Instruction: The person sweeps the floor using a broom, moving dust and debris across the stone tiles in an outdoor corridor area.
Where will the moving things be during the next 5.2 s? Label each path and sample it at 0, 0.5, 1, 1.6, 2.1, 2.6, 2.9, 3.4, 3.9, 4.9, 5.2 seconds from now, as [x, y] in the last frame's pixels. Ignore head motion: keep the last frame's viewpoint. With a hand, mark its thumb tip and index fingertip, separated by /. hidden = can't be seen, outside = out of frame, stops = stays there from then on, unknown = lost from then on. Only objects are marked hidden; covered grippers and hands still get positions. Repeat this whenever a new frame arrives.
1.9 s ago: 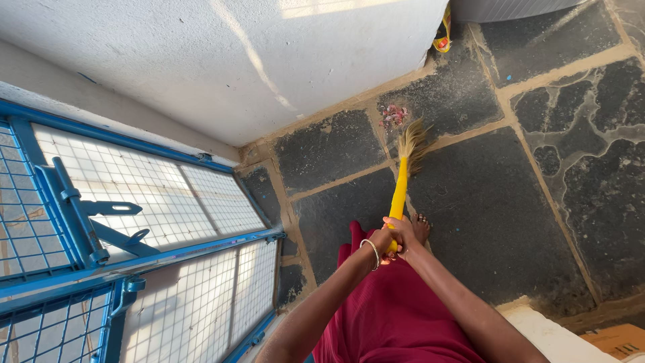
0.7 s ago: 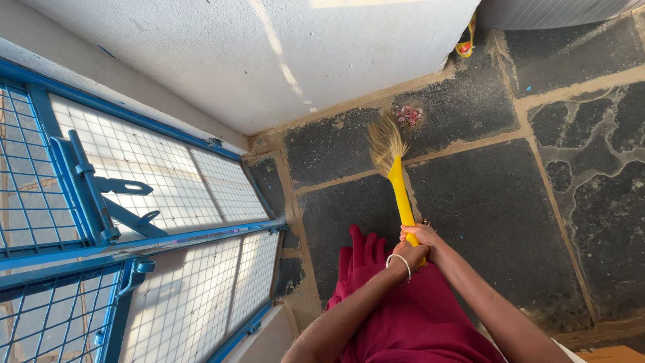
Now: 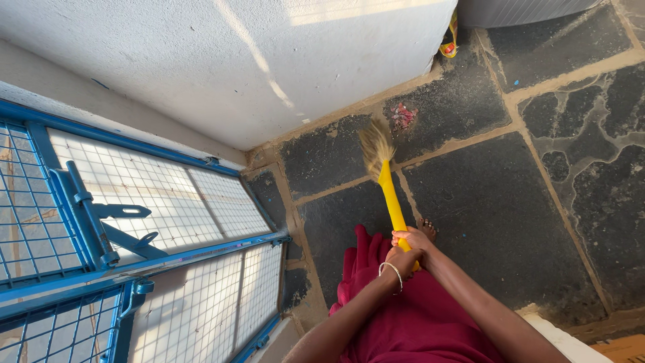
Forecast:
grass broom with yellow handle: [388, 188] [399, 179] [408, 172] [414, 163] [409, 182] [410, 155] [391, 150] [375, 173] [376, 172] [450, 182] [455, 182]
left hand: [420, 254]/[418, 263] [400, 228]/[407, 253] [416, 220]/[417, 233] [441, 215]/[438, 223] [435, 215]/[436, 226] [421, 210]/[422, 218] [391, 219]/[397, 212] [369, 228]/[372, 231] [368, 228]/[371, 234] [447, 210]/[446, 215] [467, 224]/[465, 229]
right hand: [393, 232]/[393, 232] [413, 230]/[411, 227] [418, 240]/[415, 229] [431, 228]/[425, 224] [431, 224]/[425, 227] [414, 224]/[408, 216] [382, 222]/[382, 211] [360, 237]/[358, 231] [357, 240]/[360, 227] [434, 211]/[429, 210] [461, 229]/[457, 225]

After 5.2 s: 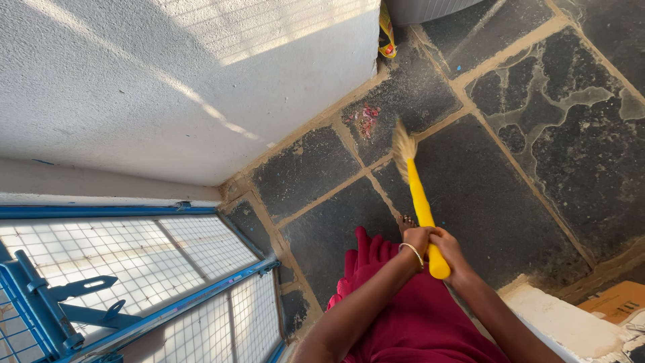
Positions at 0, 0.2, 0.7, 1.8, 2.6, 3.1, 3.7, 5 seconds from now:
grass broom with yellow handle: [416, 188] [455, 195] [447, 195] [508, 221] [494, 176] [532, 245] [458, 150] [425, 195]
left hand: [435, 228]/[436, 232] [464, 238]/[463, 244] [439, 220]/[439, 224] [488, 242]/[479, 250] [483, 235]/[477, 236] [527, 256]/[506, 258] [451, 184]/[451, 192] [416, 226]/[409, 233]
right hand: [429, 234]/[427, 230] [456, 242]/[453, 237] [428, 224]/[423, 223] [485, 238]/[472, 238] [472, 230]/[467, 222] [505, 241]/[488, 234] [444, 187]/[441, 188] [397, 225]/[390, 229]

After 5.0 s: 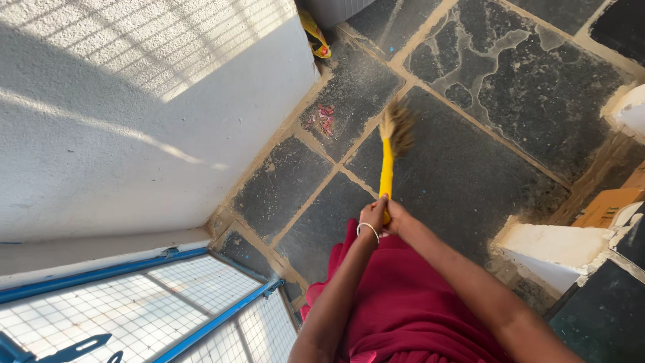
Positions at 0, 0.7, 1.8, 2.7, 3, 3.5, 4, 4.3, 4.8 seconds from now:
grass broom with yellow handle: [387, 163] [480, 251] [455, 189] [413, 182] [454, 184] [420, 257] [332, 224] [349, 207] [372, 275]
left hand: [385, 194]/[384, 203] [452, 273]/[443, 277] [436, 249]/[423, 246] [426, 228]/[416, 234] [443, 235]/[433, 238] [393, 271]/[398, 279] [328, 265]/[326, 268] [344, 270]/[339, 273] [343, 292]/[341, 292]
right hand: [370, 200]/[365, 206] [444, 266]/[429, 262] [419, 260]/[420, 247] [416, 225]/[405, 228] [439, 232]/[425, 229] [378, 262]/[365, 261] [316, 263]/[308, 265] [336, 265]/[331, 263] [333, 286]/[322, 284]

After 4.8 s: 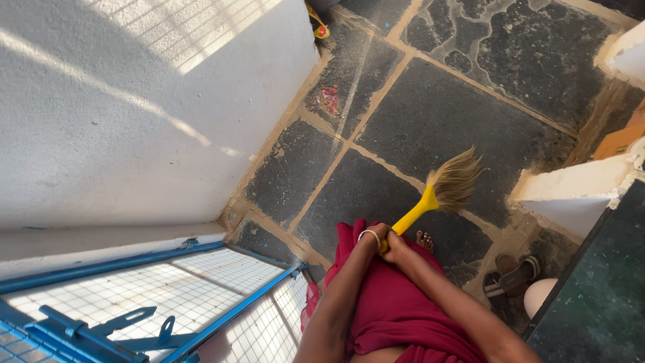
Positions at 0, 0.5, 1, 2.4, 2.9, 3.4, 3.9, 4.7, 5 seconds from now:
grass broom with yellow handle: [420, 208] [358, 173] [435, 164] [506, 117] [502, 139] [408, 97] [503, 100] [425, 75] [476, 74]
left hand: [394, 227]/[391, 231] [355, 217]/[353, 223] [409, 213]/[399, 216] [474, 165]/[462, 170] [470, 164]/[463, 169] [435, 142]/[426, 154] [485, 139]/[472, 147] [464, 114]/[459, 125] [493, 128]/[486, 138]
right hand: [383, 225]/[371, 226] [345, 212]/[337, 213] [406, 205]/[395, 200] [470, 155]/[462, 152] [467, 155]/[451, 155] [421, 142]/[416, 146] [481, 134]/[467, 136] [454, 119]/[443, 123] [483, 131]/[471, 134]

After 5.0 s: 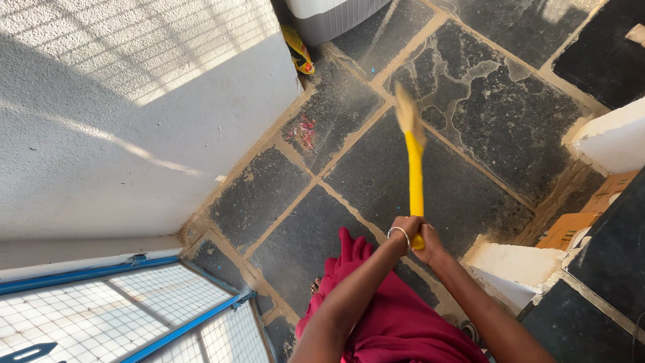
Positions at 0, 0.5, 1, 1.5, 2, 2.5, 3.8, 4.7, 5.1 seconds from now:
grass broom with yellow handle: [415, 162] [388, 193] [345, 192] [330, 258] [311, 238] [340, 285] [290, 266] [233, 269] [245, 222]
left hand: [422, 219]/[418, 225] [386, 228]/[386, 234] [359, 251]/[357, 257] [310, 297]/[312, 300] [309, 298]/[307, 302] [320, 311]/[323, 317] [326, 296]/[332, 302] [262, 284]/[271, 286] [268, 258]/[275, 263]
right hand: [415, 218]/[405, 217] [376, 230]/[368, 233] [353, 251]/[347, 249] [301, 295]/[294, 296] [304, 300]/[302, 295] [320, 310]/[313, 310] [326, 301]/[322, 304] [264, 289]/[262, 294] [266, 263]/[262, 266]

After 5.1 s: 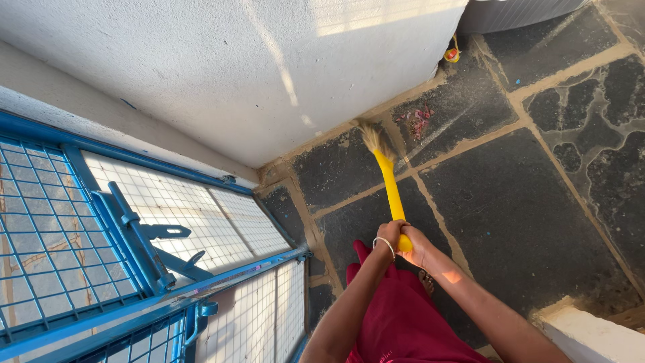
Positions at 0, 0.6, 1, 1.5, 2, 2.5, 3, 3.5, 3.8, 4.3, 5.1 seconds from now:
grass broom with yellow handle: [389, 178] [365, 210] [428, 181] [564, 219] [531, 219] [531, 174] [615, 249] [567, 187] [603, 162] [584, 116] [612, 75]
left hand: [403, 223]/[405, 230] [394, 243]/[398, 250] [456, 240]/[453, 247] [554, 291]/[538, 296] [509, 257]/[511, 271] [538, 241]/[537, 253] [590, 269]/[581, 280] [561, 238]/[557, 250] [600, 229]/[589, 241] [557, 147]/[553, 161] [633, 138]/[622, 153]
right hand: [398, 226]/[389, 227] [391, 248]/[383, 252] [448, 243]/[436, 242] [537, 284]/[527, 280] [505, 257]/[505, 261] [527, 245]/[524, 245] [578, 265]/[579, 263] [551, 236]/[546, 237] [578, 230]/[569, 229] [548, 149]/[537, 150] [607, 152]/[609, 153]

